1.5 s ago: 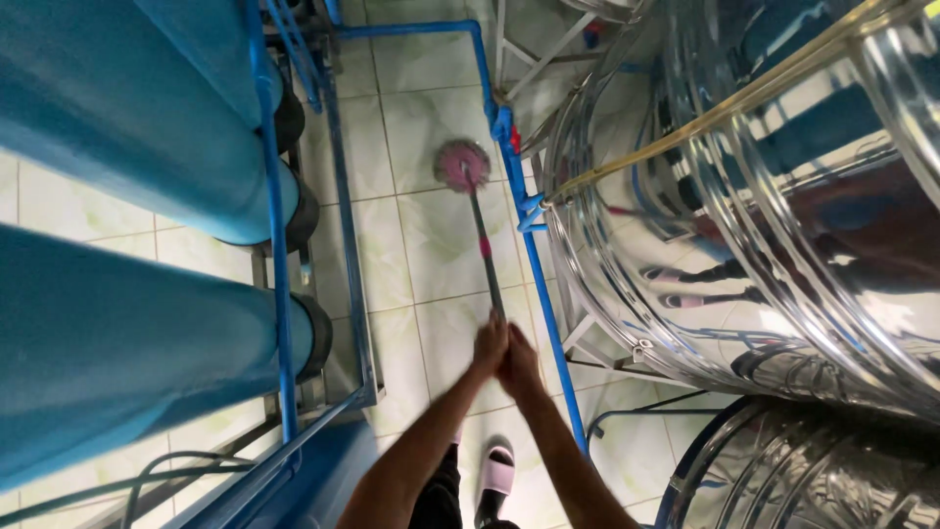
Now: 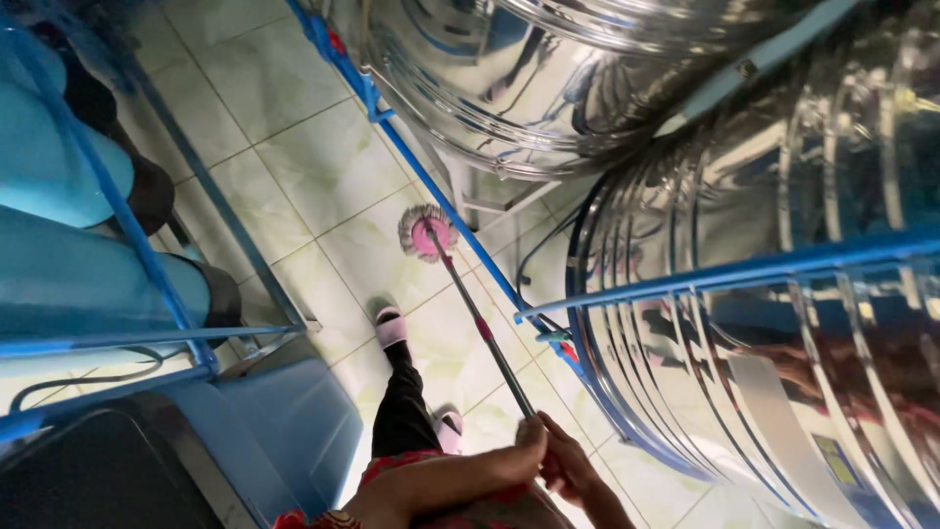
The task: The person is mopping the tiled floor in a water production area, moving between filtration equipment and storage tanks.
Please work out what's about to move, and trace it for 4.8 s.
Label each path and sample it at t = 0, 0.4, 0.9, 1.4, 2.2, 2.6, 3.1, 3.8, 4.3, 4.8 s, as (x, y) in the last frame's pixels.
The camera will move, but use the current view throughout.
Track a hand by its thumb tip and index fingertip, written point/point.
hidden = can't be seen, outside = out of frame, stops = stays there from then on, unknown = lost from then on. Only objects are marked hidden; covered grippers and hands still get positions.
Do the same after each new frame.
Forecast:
pink spin mop: (483, 329) (473, 297) (405, 222) (301, 229) (288, 287) (301, 315) (331, 392) (322, 380) (368, 435) (382, 402)
left hand: (526, 403)/(526, 410) (508, 375)/(513, 385) (434, 294)/(433, 289) (378, 303)/(398, 314) (354, 357)/(371, 365) (364, 377)/(379, 385) (404, 451)/(412, 457) (376, 440)/(374, 426) outside/(380, 507) (390, 489)/(397, 478)
right hand: (541, 426)/(536, 409) (508, 390)/(508, 376) (430, 297)/(432, 286) (356, 308)/(362, 296) (334, 364)/(339, 349) (353, 400)/(350, 379) (383, 496)/(373, 473) (375, 468)/(371, 446) outside (371, 526)/(382, 502)

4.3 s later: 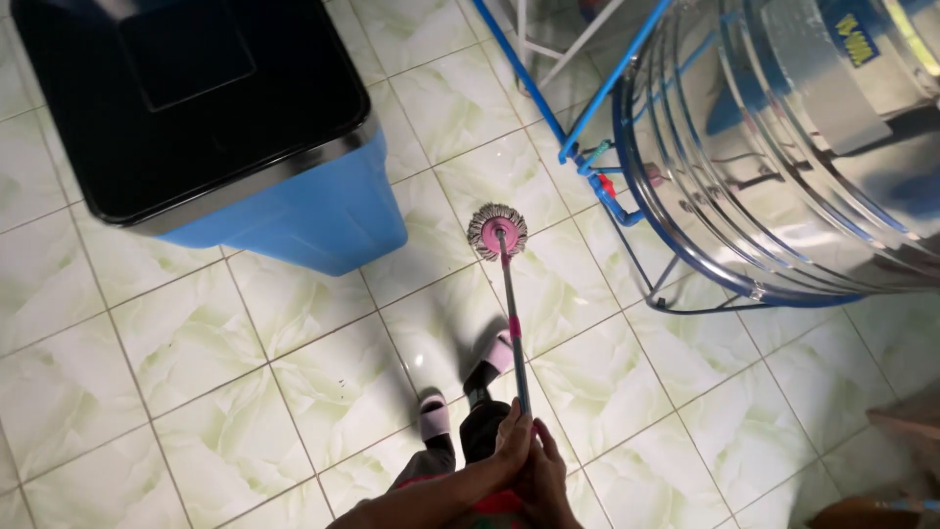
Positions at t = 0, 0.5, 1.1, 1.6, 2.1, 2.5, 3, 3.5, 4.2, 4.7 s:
pink spin mop: (514, 326) (531, 298) (533, 373) (576, 332) (562, 386) (577, 399) (539, 458) (463, 528) outside outside
left hand: (527, 414)/(514, 395) (529, 377)/(529, 373) (515, 467)/(509, 445) (541, 394)/(538, 386) (508, 444)/(509, 429) (518, 456)/(518, 448) (467, 502)/(476, 478) outside outside outside
right hand: (532, 435)/(532, 422) (529, 396)/(531, 382) (511, 501)/(516, 483) (535, 418)/(541, 404) (502, 464)/(511, 452) (513, 479)/(523, 465) outside/(469, 523) outside outside outside

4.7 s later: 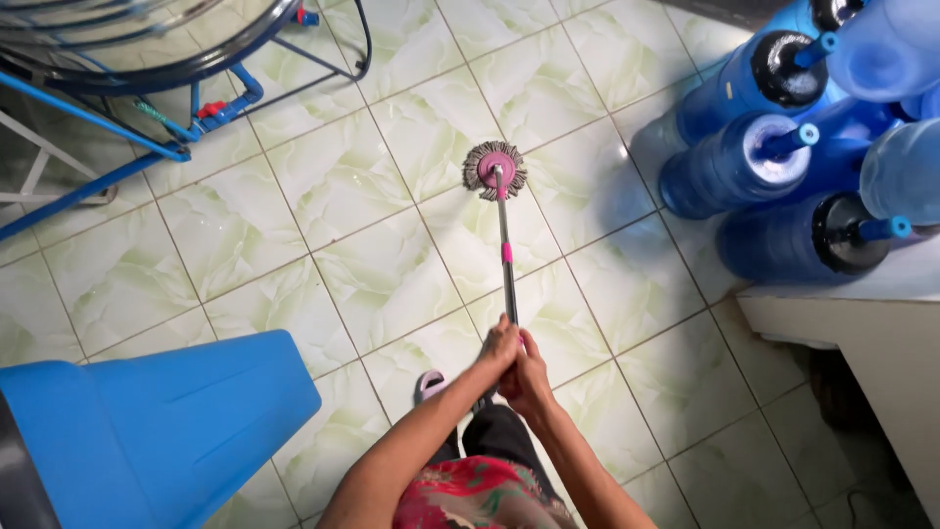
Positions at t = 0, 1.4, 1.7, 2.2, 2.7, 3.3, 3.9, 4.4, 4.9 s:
pink spin mop: (507, 254) (530, 240) (518, 268) (532, 250) (580, 321) (636, 307) (713, 337) (653, 278) (682, 332)
left hand: (513, 327)/(508, 314) (507, 322)/(503, 307) (467, 336)/(470, 314) (465, 306)/(473, 286) (496, 323)/(513, 316) (575, 287)/(582, 286) (662, 314)/(669, 309) (609, 212)/(615, 225) (638, 271)/(642, 282)
right hand: (514, 345)/(519, 327) (512, 284)/(524, 280) (481, 309)/(490, 303) (490, 284)/(495, 287) (524, 326)/(534, 337) (570, 302)/(564, 301) (649, 330)/(637, 328) (600, 259)/(592, 257) (618, 301)/(611, 300)

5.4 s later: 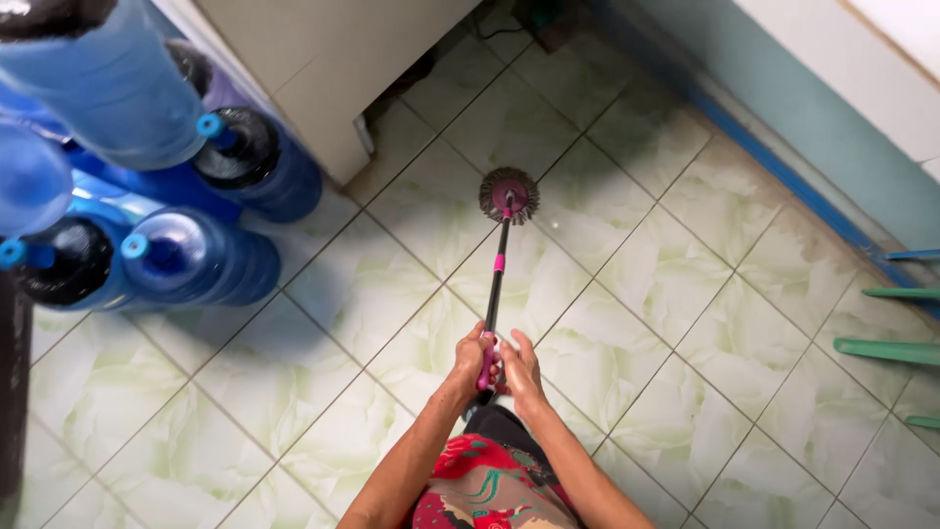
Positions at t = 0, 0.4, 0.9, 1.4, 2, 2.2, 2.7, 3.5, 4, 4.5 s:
pink spin mop: (499, 263) (541, 200) (561, 99) (543, 103) (536, 72) (530, 93) (537, 88) (538, 129) (490, 87) (494, 118)
left hand: (488, 339)/(483, 319) (538, 269)/(528, 259) (557, 173)/(549, 172) (552, 190)/(563, 206) (551, 155)/(550, 161) (553, 177)/(539, 180) (564, 162)/(560, 160) (592, 192)/(579, 192) (531, 134)/(527, 134) (545, 170)/(564, 178)
right hand: (505, 339)/(513, 328) (538, 273)/(547, 267) (558, 156)/(562, 152) (558, 179)/(565, 168) (561, 141)/(563, 122) (563, 153)/(566, 147) (587, 156)/(578, 133) (610, 181)/(601, 172) (551, 124)/(540, 122) (568, 156)/(555, 152)

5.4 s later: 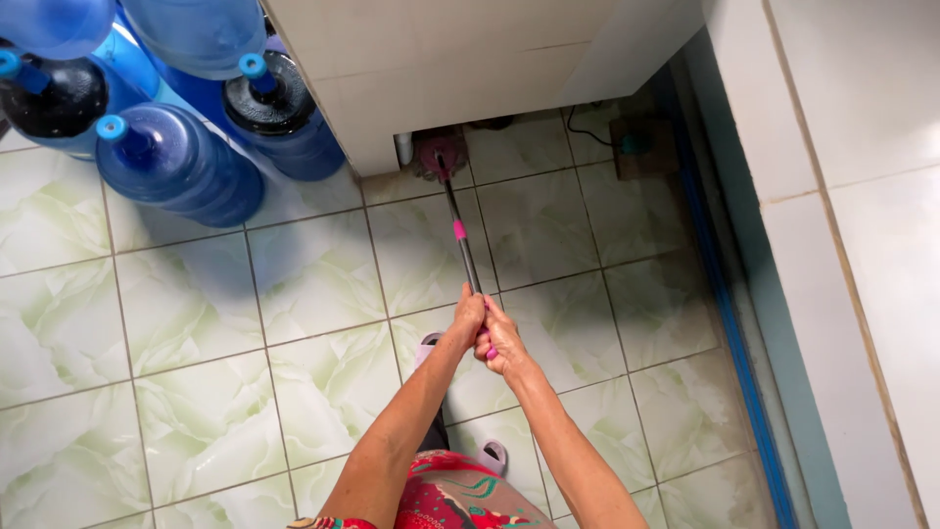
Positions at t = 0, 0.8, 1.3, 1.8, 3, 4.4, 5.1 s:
pink spin mop: (460, 231) (468, 374) (420, 276) (432, 334) (345, 298) (434, 374) (339, 399)
left hand: (477, 294)/(474, 285) (511, 421)/(531, 432) (466, 314)/(480, 322) (479, 380)/(485, 388) (401, 336)/(419, 346) (390, 429)/(395, 448) (231, 467)/(255, 440)
right hand: (482, 311)/(484, 295) (531, 459)/(518, 436) (473, 338)/(459, 329) (484, 410)/(473, 392) (398, 364)/(389, 350) (388, 471)/(388, 460) (287, 427)/(273, 434)

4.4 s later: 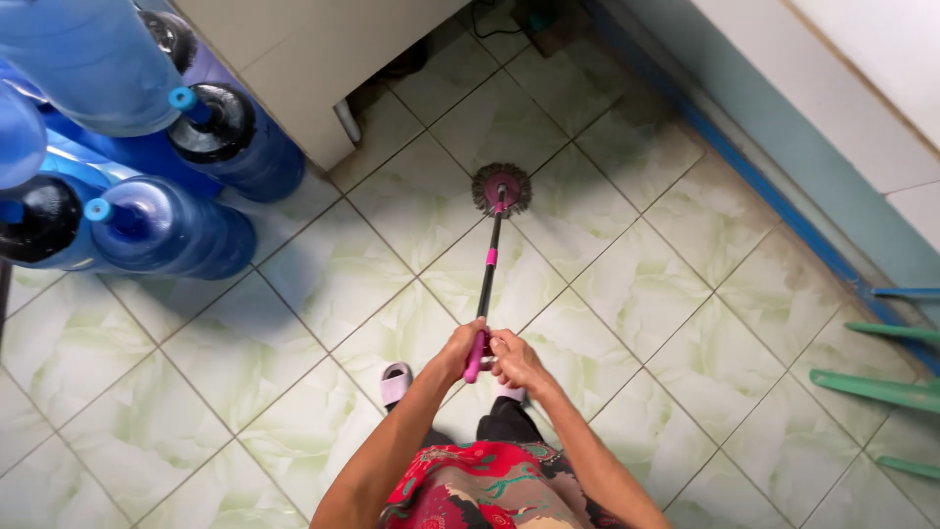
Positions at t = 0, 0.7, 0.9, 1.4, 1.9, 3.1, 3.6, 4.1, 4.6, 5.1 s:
pink spin mop: (492, 257) (426, 313) (440, 295) (514, 203) (615, 104) (471, 213) (534, 141) (537, 186) (513, 276) (599, 225)
left hand: (480, 318)/(492, 333) (370, 393)/(377, 372) (382, 370)/(388, 349) (463, 259)/(465, 249) (588, 148)/(584, 146) (423, 285)/(430, 273) (505, 207)/(507, 192) (492, 251)/(498, 239) (440, 341)/(453, 324) (545, 287)/(551, 274)
right hand: (498, 335)/(493, 333) (395, 363)/(387, 373) (410, 345)/(402, 354) (475, 253)/(470, 258) (589, 158)/(593, 163) (430, 273)/(456, 272) (509, 202)/(526, 192) (496, 246)/(518, 236) (455, 326)/(468, 318) (551, 279)/(573, 272)

